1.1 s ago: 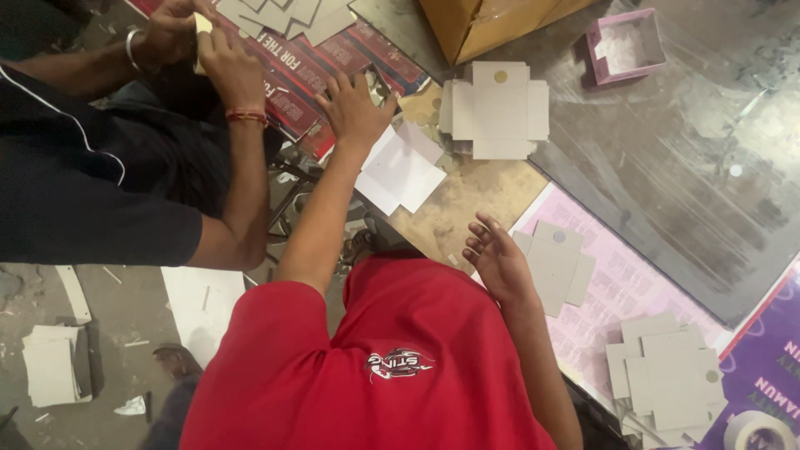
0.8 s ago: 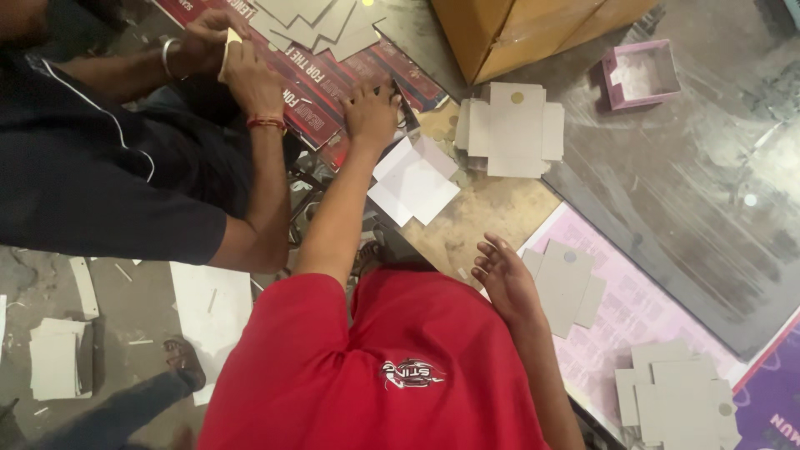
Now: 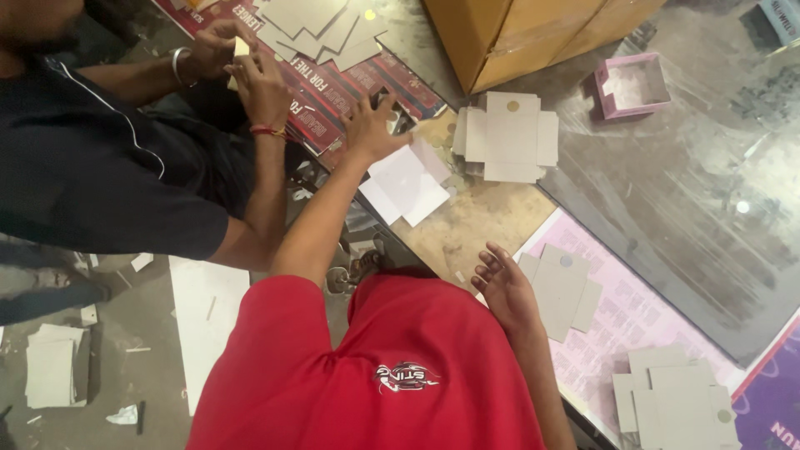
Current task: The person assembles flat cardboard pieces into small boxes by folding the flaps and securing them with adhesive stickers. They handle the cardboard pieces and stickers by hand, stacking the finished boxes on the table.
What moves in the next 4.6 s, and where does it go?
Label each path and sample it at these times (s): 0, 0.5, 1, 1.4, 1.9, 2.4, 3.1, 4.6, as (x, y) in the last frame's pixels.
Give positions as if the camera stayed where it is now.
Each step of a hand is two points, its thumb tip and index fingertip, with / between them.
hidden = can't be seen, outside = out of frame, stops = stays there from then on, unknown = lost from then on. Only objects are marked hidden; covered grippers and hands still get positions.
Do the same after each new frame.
small black box of scraps: (390, 115) (379, 113) (437, 141) (511, 234) (533, 315) (534, 337) (489, 273) (384, 261)
left hand: (417, 137)/(396, 83) (400, 98)/(376, 63) (457, 157)/(446, 116) (527, 270)/(526, 220) (556, 333)/(584, 293) (548, 366)/(573, 328) (465, 256)/(468, 232) (369, 290)/(361, 277)
right hand: (503, 253)/(487, 245) (497, 250)/(480, 243) (447, 235)/(455, 208) (470, 278)/(482, 235) (494, 343)/(518, 307) (502, 376)/(525, 335) (487, 322)/(486, 271) (450, 230)/(439, 222)

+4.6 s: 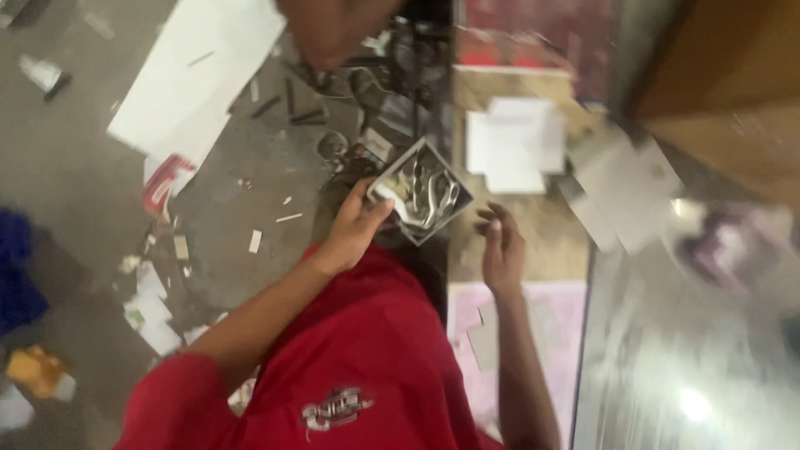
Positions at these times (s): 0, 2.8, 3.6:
small black box of scraps: (421, 191) (441, 121) hidden
left hand: (387, 201)/(387, 182) (441, 169)/(435, 162) (320, 240)/(301, 237)
right hand: (495, 220)/(489, 204) (494, 224)/(501, 224) (459, 201)/(469, 204)

